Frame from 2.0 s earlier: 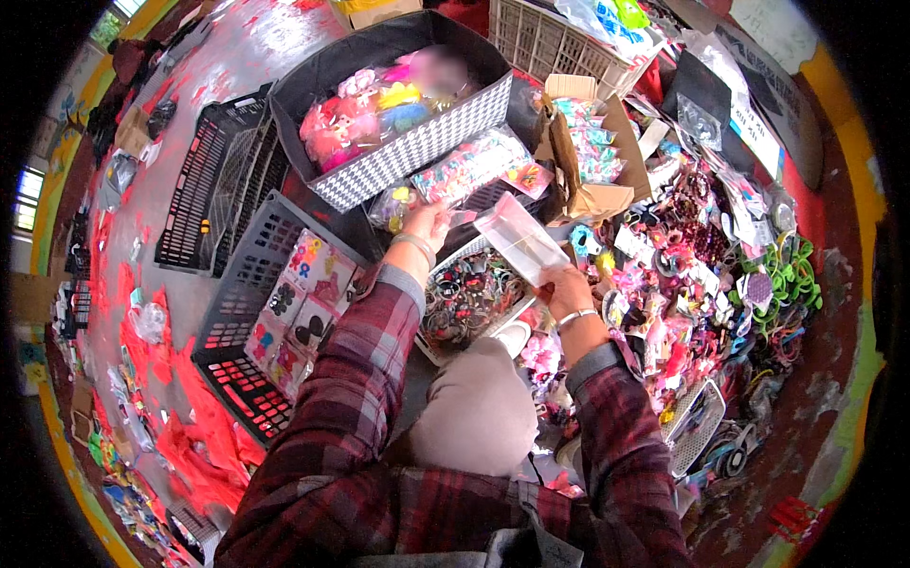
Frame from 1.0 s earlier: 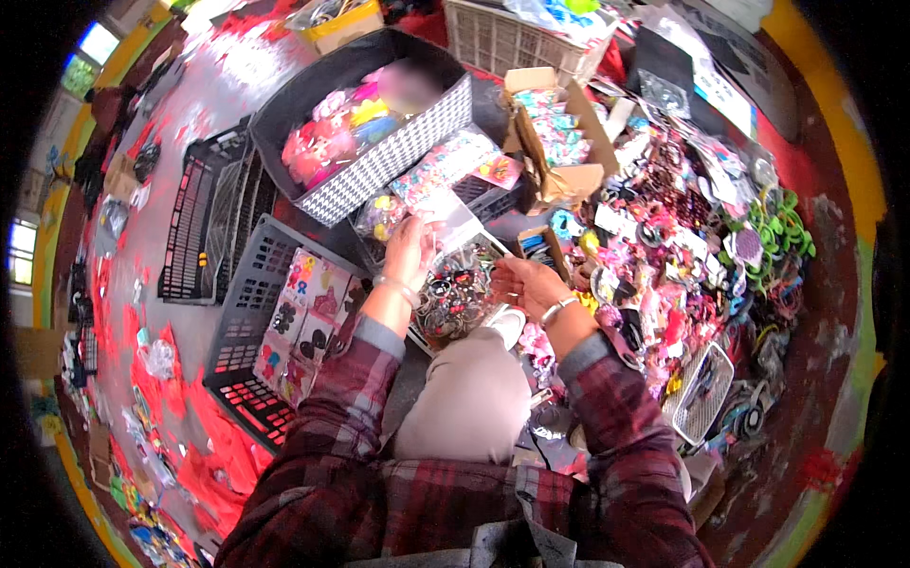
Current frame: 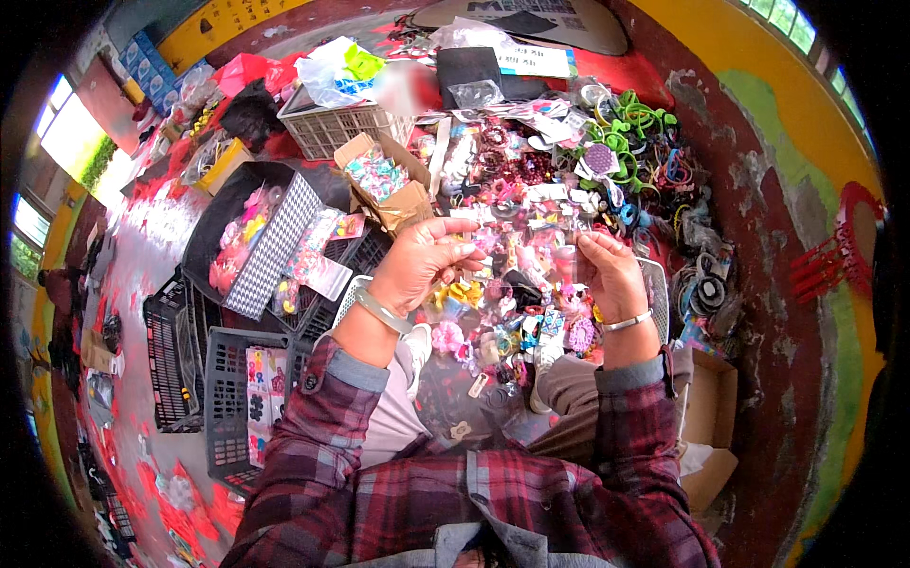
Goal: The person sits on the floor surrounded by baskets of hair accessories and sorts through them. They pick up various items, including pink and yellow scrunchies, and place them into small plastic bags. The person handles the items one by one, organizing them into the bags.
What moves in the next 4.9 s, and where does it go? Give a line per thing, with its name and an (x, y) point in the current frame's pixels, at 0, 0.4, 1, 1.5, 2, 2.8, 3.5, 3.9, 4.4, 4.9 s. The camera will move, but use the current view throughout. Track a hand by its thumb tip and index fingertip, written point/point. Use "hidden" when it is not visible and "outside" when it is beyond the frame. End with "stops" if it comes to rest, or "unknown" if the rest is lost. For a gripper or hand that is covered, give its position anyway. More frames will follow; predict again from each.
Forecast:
small clear plastic bag: (526, 244) (515, 244) (502, 272) (505, 277) (508, 268) (519, 239) (508, 278) (507, 278) (510, 277) (511, 270)
left hand: (467, 244)/(475, 228) (458, 229)/(465, 227) (489, 255)/(491, 245) (491, 264)/(501, 265) (490, 264)/(499, 255) (495, 265)/(508, 238) (490, 280)/(492, 278) (492, 276)/(500, 269) (496, 279)/(505, 273) (493, 267)/(503, 264)
right hand: (587, 235)/(574, 236) (577, 243)/(571, 236) (522, 271)/(521, 266) (521, 273)/(516, 272) (536, 271)/(524, 263) (542, 242)/(531, 240) (526, 280)/(526, 274) (518, 275)/(517, 270) (521, 276)/(523, 273) (527, 264)/(527, 260)

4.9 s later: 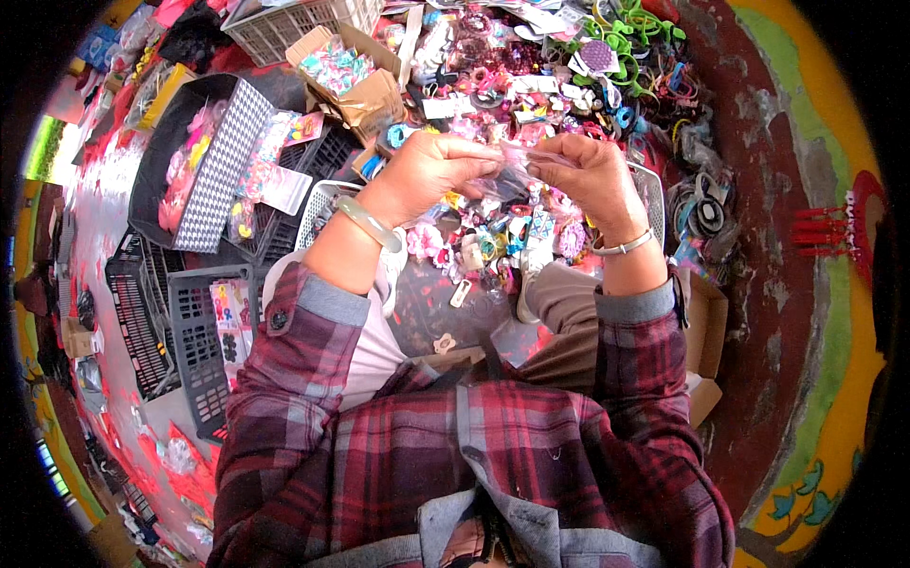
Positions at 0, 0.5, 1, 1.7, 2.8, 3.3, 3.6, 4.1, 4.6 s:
small clear plastic bag: (512, 170) (499, 159) (486, 166) (432, 132) (392, 141) (460, 137) (497, 194) (508, 199) (511, 208)
pink flower scrunchie: hidden hidden hidden hidden (475, 160) (577, 128) (528, 157) (528, 177) (520, 192)
left hand: (489, 166)/(500, 162) (507, 184)/(478, 110) (475, 168)/(482, 158) (417, 141)/(417, 131) (373, 114)/(374, 112) (439, 134)/(440, 129) (497, 162)/(494, 160) (489, 171)/(498, 167) (498, 180)/(506, 183)
right hand: (533, 164)/(532, 159) (524, 162)/(520, 165) (495, 169)/(507, 166) (479, 194)/(477, 192) (498, 166)/(494, 166) (596, 157)/(609, 107) (569, 180)/(554, 135) (567, 181)/(546, 150) (552, 192)/(529, 184)

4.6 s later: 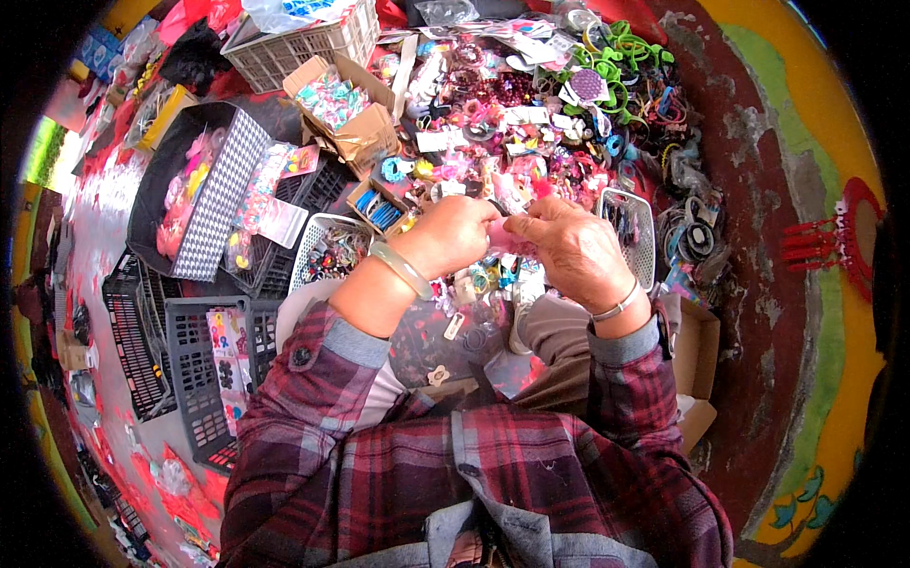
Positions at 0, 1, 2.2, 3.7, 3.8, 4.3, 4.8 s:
small clear plastic bag: (500, 250) (503, 254) (532, 134) (466, 133) (465, 131) (461, 132) (470, 146)
pink flower scrunchie: (509, 236) (512, 237) (536, 209) (527, 200) (527, 200) (538, 196) (536, 194)
left hand: (489, 222)/(497, 223) (497, 221)/(499, 215) (443, 137)/(448, 138) (473, 160)/(495, 146) (471, 162)/(494, 145) (463, 174)/(492, 136) (474, 165)/(507, 147)
right hand: (540, 235)/(518, 228) (508, 248)/(512, 215) (555, 195)/(553, 159) (519, 202)/(545, 161) (521, 200)/(545, 164) (538, 194)/(558, 158) (538, 193)/(551, 167)

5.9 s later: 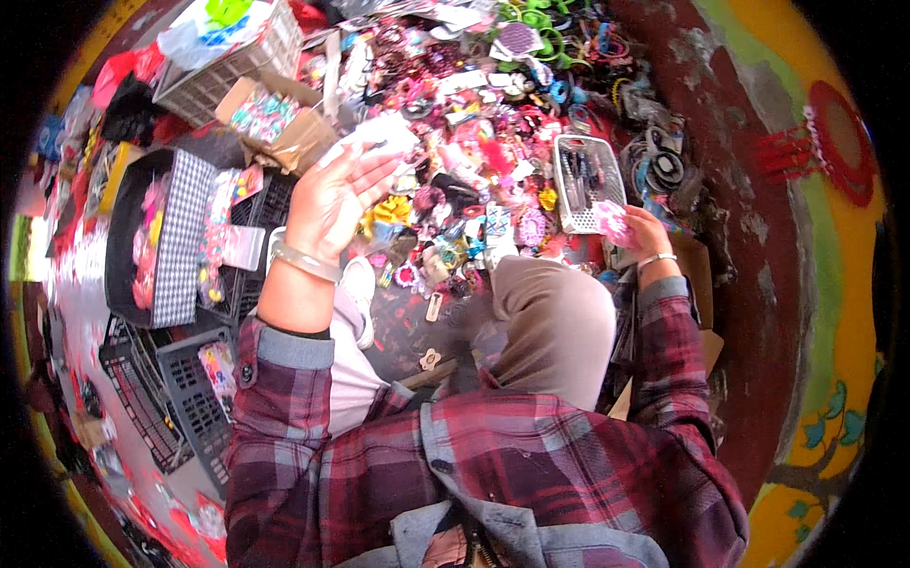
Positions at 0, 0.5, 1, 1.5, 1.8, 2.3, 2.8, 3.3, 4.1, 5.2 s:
small clear plastic bag: (377, 145) (336, 150) (313, 158) (329, 166) (332, 146) (348, 129) (347, 107) (364, 129) (396, 136) (414, 160)
pink flower scrunchie: (613, 222) (555, 113) hidden hidden hidden hidden hidden hidden hidden hidden
red spiral hair tie: hidden hidden (475, 216) (460, 179) (448, 125) (416, 160) (413, 154) (431, 161) (458, 166) (453, 179)
left hand: (351, 146)/(371, 143) (315, 145)/(342, 139) (264, 170)/(289, 157) (282, 159)/(305, 152) (292, 146)/(314, 138) (320, 130)/(351, 114) (351, 130)/(383, 118) (328, 127)/(355, 109) (407, 156)/(388, 133) (403, 180)/(392, 183)
right hand: (621, 212)/(616, 202) (545, 126)/(540, 124) (480, 214)/(477, 212) (471, 175)/(469, 176) (466, 114)/(450, 115) (438, 142)/(425, 146) (443, 137)/(430, 138) (449, 130)/(437, 132) (450, 140)/(444, 141) (441, 166)/(439, 164)

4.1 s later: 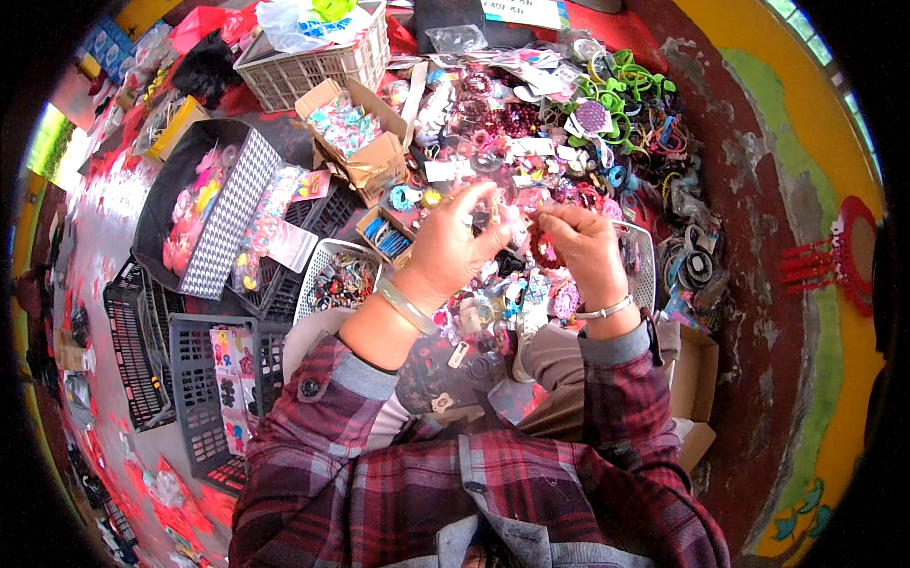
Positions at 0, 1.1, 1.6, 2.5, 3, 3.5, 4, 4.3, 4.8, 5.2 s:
small clear plastic bag: (498, 199) (502, 224) (501, 236) (508, 228) (505, 238) (501, 206) (515, 215) (518, 210) (499, 218) (497, 234)
red spiral hair tie: (543, 243) (534, 252) (514, 243) (508, 232) (500, 257) (498, 230) (518, 238) (515, 236) (502, 251) (496, 263)
left hand: (505, 222)/(491, 194) (487, 239)/(475, 238) (491, 232)/(485, 238) (491, 219)/(499, 225) (505, 231)/(508, 242) (471, 196)/(478, 204) (500, 209)/(512, 206) (511, 223)/(521, 216) (475, 185)/(496, 180) (491, 204)/(511, 199)
right hand: (543, 218)/(535, 216) (527, 238)/(524, 234) (526, 233)/(528, 228) (521, 231)/(541, 196) (518, 242)/(529, 232) (515, 228)/(513, 208) (561, 205)/(545, 208) (548, 211)/(537, 203) (531, 220)/(513, 222) (536, 220)/(532, 202)

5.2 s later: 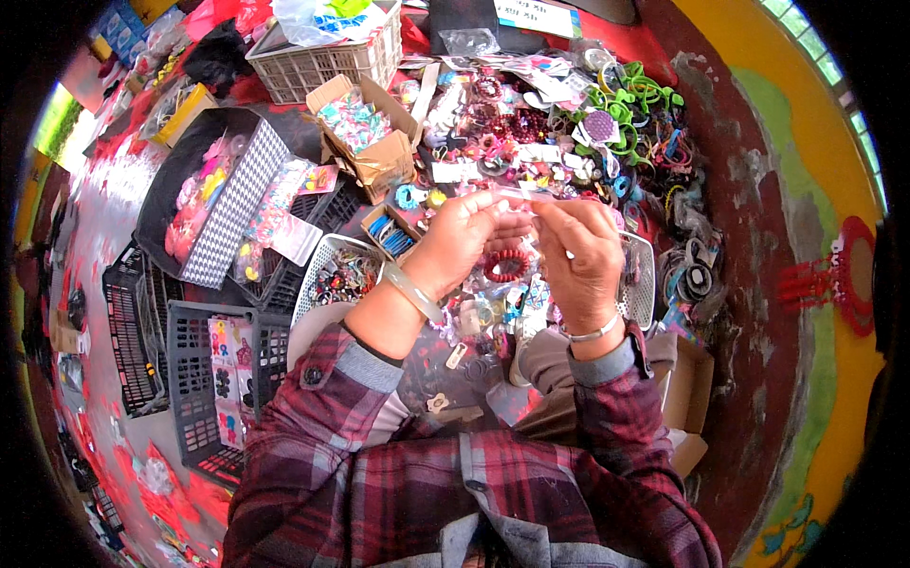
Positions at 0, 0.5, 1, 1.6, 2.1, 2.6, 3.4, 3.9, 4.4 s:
small clear plastic bag: (508, 236) (515, 252) (517, 247) (500, 230) (510, 233) (528, 239) (523, 240) (522, 257) (512, 274)
red spiral hair tie: (505, 264) (513, 269) (505, 261) (496, 253) (507, 259) (527, 260) (507, 252) (514, 268) (511, 286)
left hand: (502, 206)/(522, 202) (515, 236)/(530, 224) (511, 227)/(531, 216) (473, 191)/(495, 187) (486, 196)/(511, 192) (499, 206)/(517, 200) (506, 214)/(509, 199) (530, 250)/(528, 229) (525, 256)/(520, 254)
right hand: (547, 224)/(544, 206) (531, 238)/(530, 220) (579, 206)/(576, 208) (669, 232)/(673, 232) (573, 216)/(563, 188) (568, 213)/(554, 202) (606, 227)/(588, 219) (531, 254)/(529, 247) (538, 267)/(538, 263)

